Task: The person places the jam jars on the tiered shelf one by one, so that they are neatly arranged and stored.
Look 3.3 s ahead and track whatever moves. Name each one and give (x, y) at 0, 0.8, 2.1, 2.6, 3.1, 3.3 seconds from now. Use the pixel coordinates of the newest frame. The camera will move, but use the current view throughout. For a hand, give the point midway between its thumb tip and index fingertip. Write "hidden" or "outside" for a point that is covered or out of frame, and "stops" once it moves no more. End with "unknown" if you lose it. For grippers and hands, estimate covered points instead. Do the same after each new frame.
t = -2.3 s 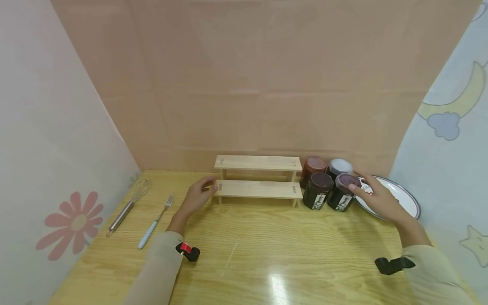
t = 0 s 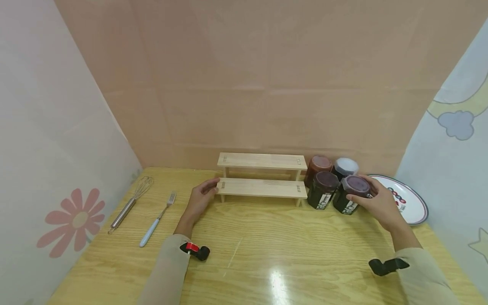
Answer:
dark jam jar with purple lid: (351, 195) (362, 195) (365, 173) (350, 169) (334, 167) (327, 166)
right hand: (360, 186) (373, 186) (376, 163) (360, 158) (342, 155) (334, 154)

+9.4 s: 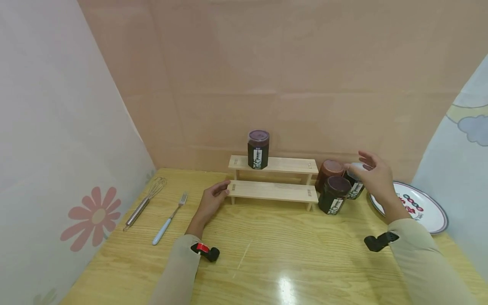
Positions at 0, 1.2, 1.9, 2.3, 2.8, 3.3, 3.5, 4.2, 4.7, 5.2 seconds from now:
dark jam jar with white lid: (355, 181) (355, 181) (359, 183) (365, 178) (368, 173) (371, 165) (370, 164) (362, 160) (349, 156) (337, 153)
right hand: (360, 157) (364, 171) (369, 172) (372, 167) (378, 161) (381, 153) (380, 152) (372, 147) (358, 141) (344, 139)

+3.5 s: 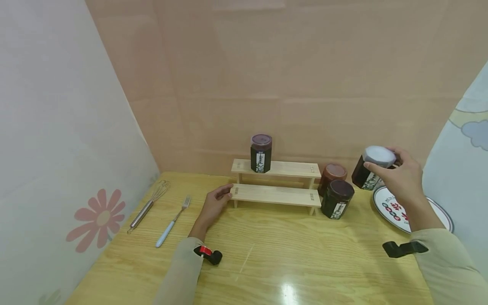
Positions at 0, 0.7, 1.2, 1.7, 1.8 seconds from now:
dark jam jar with white lid: (373, 168) (364, 163) (351, 159) (339, 157) (337, 156)
right hand: (382, 155) (374, 150) (360, 145) (347, 143) (344, 143)

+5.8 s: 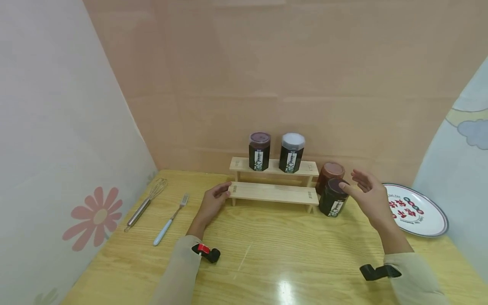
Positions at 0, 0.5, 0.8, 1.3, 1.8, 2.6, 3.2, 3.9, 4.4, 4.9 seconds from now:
dark jam jar with dark brown lid: (334, 197) (335, 197) (334, 197) (335, 198) (337, 199) (343, 185) (332, 180) (300, 182) (284, 182) (274, 184)
right hand: (354, 177) (347, 188) (345, 189) (344, 191) (345, 191) (351, 176) (339, 170) (304, 173) (288, 172) (277, 174)

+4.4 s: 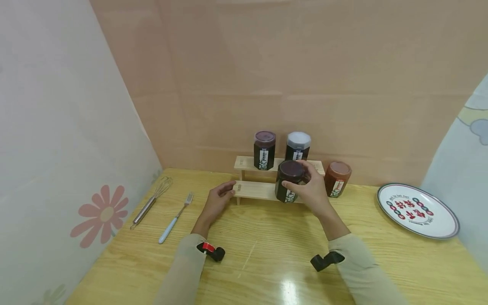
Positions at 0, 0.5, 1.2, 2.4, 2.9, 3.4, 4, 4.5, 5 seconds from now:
dark jam jar with dark brown lid: (289, 181) (279, 183) (267, 182) (264, 181) stops
right hand: (294, 172) (282, 174) (270, 173) (273, 173) (271, 171) (287, 167) (339, 157) (352, 159) (349, 167)

